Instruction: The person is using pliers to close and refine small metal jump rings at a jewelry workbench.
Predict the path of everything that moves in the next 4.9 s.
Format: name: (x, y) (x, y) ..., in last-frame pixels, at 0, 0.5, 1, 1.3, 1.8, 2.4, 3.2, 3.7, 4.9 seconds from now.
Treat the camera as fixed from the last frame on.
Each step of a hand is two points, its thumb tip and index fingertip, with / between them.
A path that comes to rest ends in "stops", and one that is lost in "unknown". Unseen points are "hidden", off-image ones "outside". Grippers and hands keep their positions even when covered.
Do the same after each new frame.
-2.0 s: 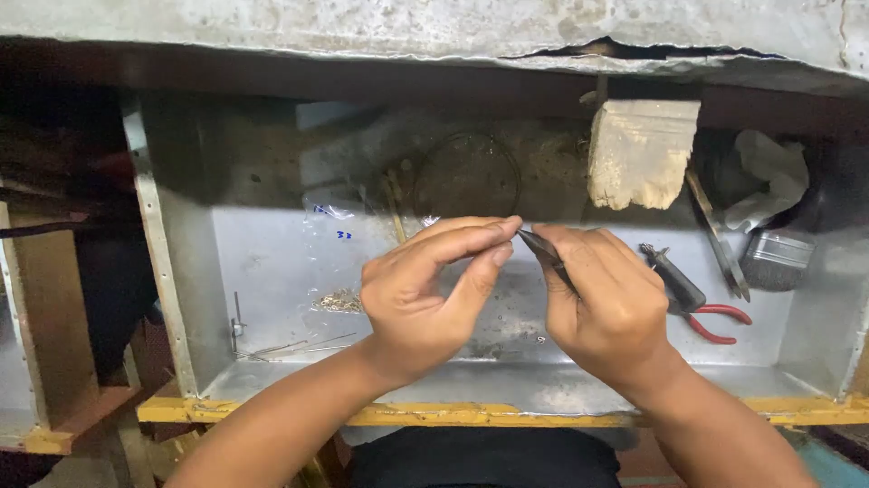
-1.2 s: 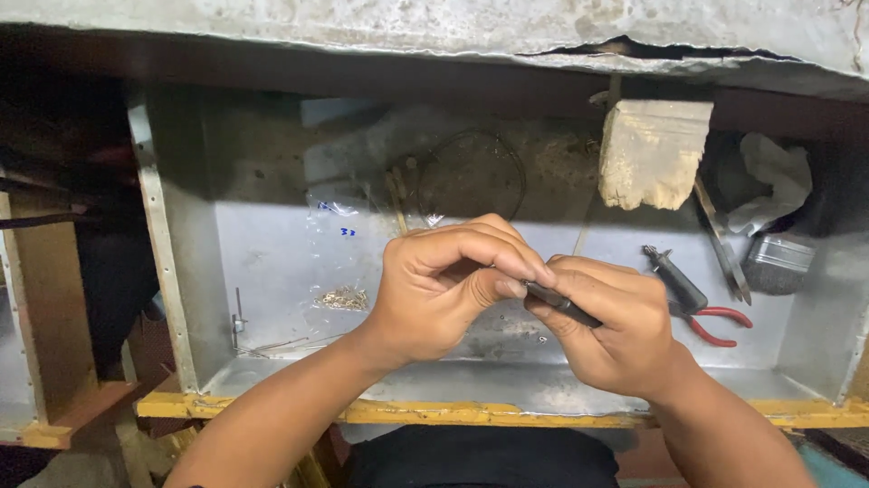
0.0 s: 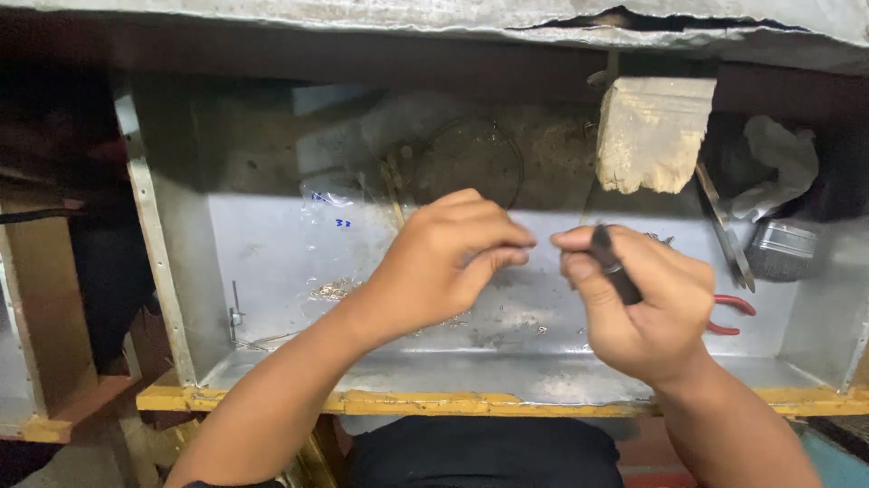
black pliers: (611, 263) (621, 255) (617, 261) (608, 276) (609, 282) (564, 308) (566, 313) (562, 317) (617, 298)
small metal jump ring: hidden hidden hidden (531, 254) (547, 264) (523, 281) (521, 291) (518, 291) (550, 274)
left hand: (522, 249)/(531, 247) (463, 291)/(457, 302) (455, 268)/(489, 278) (526, 251)/(524, 196) (542, 264)/(547, 262) (515, 276)/(527, 282) (512, 287)/(521, 297) (502, 286)/(515, 299) (539, 276)/(544, 279)
right hand: (575, 251)/(566, 241) (585, 244)/(576, 233) (582, 246)/(572, 236) (557, 268)/(560, 250) (561, 261)/(567, 268) (533, 314)/(534, 300) (535, 318)/(528, 309) (533, 316)/(523, 304) (560, 269)/(566, 274)

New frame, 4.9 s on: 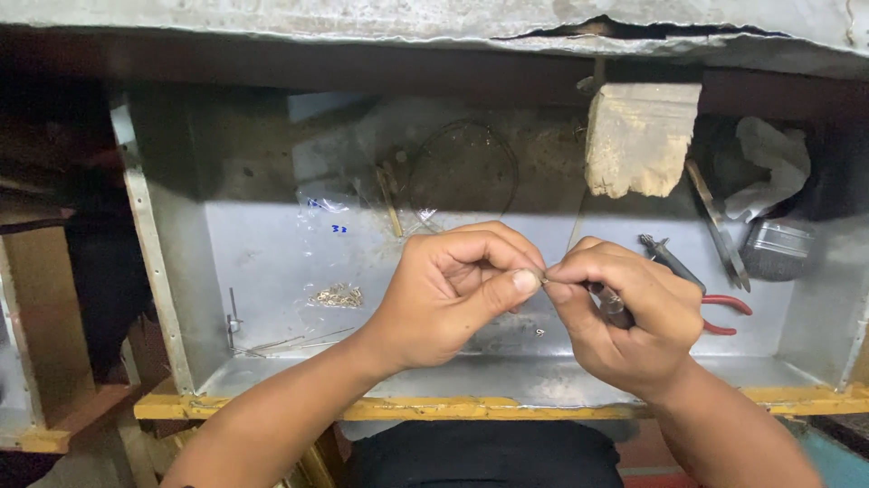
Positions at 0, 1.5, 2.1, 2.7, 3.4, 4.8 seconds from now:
black pliers: (610, 302) (613, 289) (605, 288) (610, 295) (612, 292) (548, 296)
small metal jump ring: (543, 279) (546, 275) (523, 273) (541, 282) (545, 282) (514, 273)
left hand: (532, 281)/(537, 284) (542, 281)/(540, 267) (511, 279)/(498, 285) (535, 295)/(512, 239) (542, 289)/(537, 284) (515, 289)/(502, 280)
right hand: (553, 274)/(559, 278) (558, 276)/(566, 277) (571, 292)/(558, 279) (567, 291)/(566, 284) (560, 284)/(566, 282) (553, 314)/(534, 290)

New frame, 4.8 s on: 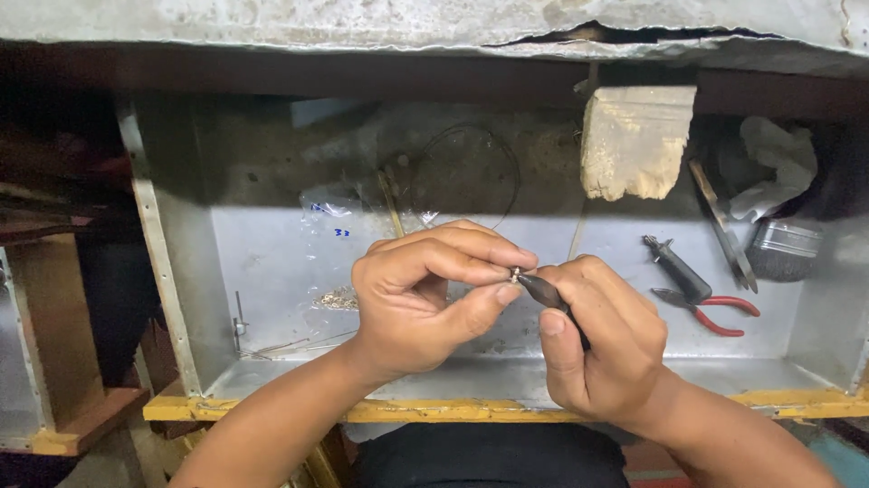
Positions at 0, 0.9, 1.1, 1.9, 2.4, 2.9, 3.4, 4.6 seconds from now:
black pliers: (549, 297) (547, 300) (547, 300) (546, 300) (542, 302) (546, 306) (616, 310) (610, 280)
small metal jump ring: (515, 274) (514, 268) (515, 269) (513, 268) (514, 269) (511, 270) (540, 290) (549, 282)
left hand: (515, 291)/(501, 281) (503, 275)/(504, 276) (502, 273)/(502, 276) (505, 273)/(501, 273) (500, 272)/(501, 276) (502, 272)/(496, 270) (531, 288)/(527, 288) (541, 290)/(542, 285)
right hand: (554, 315)/(536, 292) (554, 319)/(516, 295) (555, 319)/(516, 302) (554, 319)/(514, 293) (553, 318)/(512, 310) (525, 308)/(514, 294) (559, 297)/(564, 287) (563, 278)/(564, 293)

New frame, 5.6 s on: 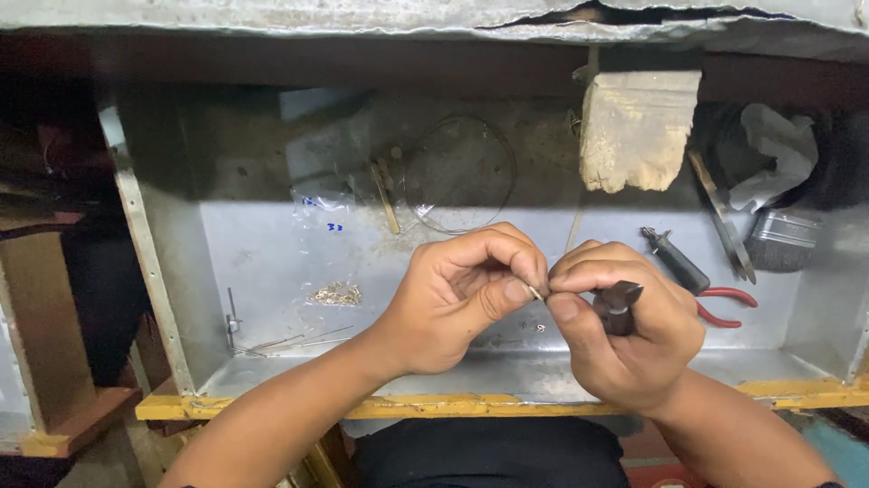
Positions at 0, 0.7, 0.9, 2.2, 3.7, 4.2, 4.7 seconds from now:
black pliers: (616, 305) (617, 311) (617, 314) (608, 323) (610, 313) (615, 294) (624, 315)
small metal jump ring: (535, 293) (527, 312) (525, 315) (537, 311) (542, 298) (543, 289) (539, 301)
left hand: (528, 284)/(535, 285) (528, 303)/(533, 307) (525, 306)/(533, 312) (531, 305)/(535, 292) (530, 290)/(535, 299) (529, 287)/(540, 278) (513, 308)/(534, 295)
right hand: (562, 290)/(564, 287) (538, 317)/(557, 295) (543, 319)/(555, 298) (536, 312)/(549, 296) (540, 284)/(552, 294) (545, 293)/(554, 287) (554, 300)/(570, 286)

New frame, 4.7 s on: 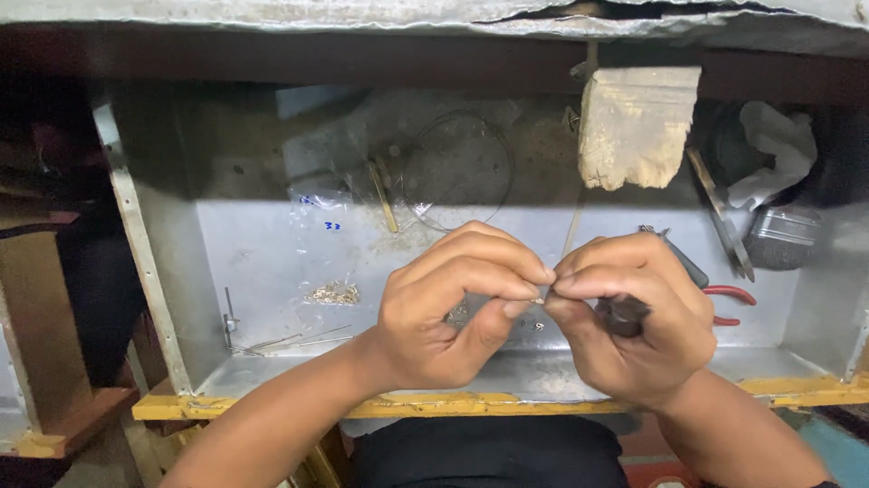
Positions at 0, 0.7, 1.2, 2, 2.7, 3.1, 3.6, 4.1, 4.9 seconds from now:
black pliers: (623, 313) (544, 293) (550, 293) (554, 293) (556, 308) (558, 307) (561, 305) (559, 308) (564, 313)
small metal jump ring: (538, 300) (501, 265) (508, 265) (508, 260) (508, 260) (507, 260) (500, 258) (509, 268) (508, 274)
left hand: (512, 307)/(533, 294) (490, 271)/(486, 275) (494, 277)/(498, 268) (487, 278)/(498, 260) (495, 277)/(485, 280) (491, 272)/(499, 261) (494, 267)/(497, 260) (499, 273)/(502, 268) (498, 279)/(504, 274)
right hand: (553, 298)/(569, 285) (524, 289)/(523, 271) (530, 287)/(530, 272) (533, 290)/(529, 272) (537, 319)/(521, 307) (545, 325)/(518, 296) (537, 315)/(520, 291) (538, 324)/(517, 296) (546, 326)/(528, 309)

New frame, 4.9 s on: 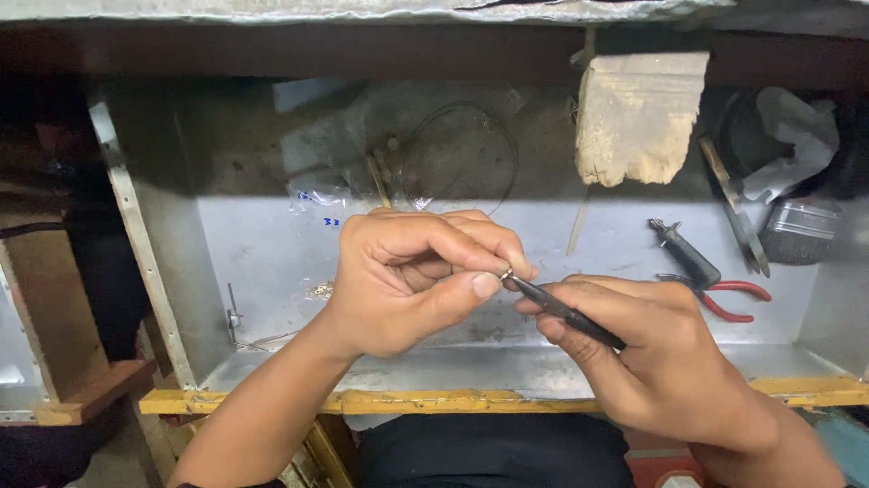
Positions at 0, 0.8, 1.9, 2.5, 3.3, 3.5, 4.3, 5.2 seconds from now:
black pliers: (566, 313) (554, 297) (557, 315) (555, 310) (552, 307) (552, 306) (544, 305) (539, 306)
small metal jump ring: (506, 274) (507, 270) (483, 252) (497, 277) stops
left hand: (494, 280)/(501, 275) (498, 276)/(502, 269) (475, 259)/(479, 251) (495, 296)/(490, 277) (505, 297)/(491, 278) (504, 298)/(496, 277) (498, 290)/(494, 275) (502, 295)/(493, 283)
right hand: (547, 327)/(529, 309) (562, 293)/(542, 279) (534, 310)/(531, 297) (534, 304)/(529, 292) (541, 297)/(535, 288) (542, 298)/(538, 293) (552, 294)/(539, 292) (542, 298)/(538, 289)

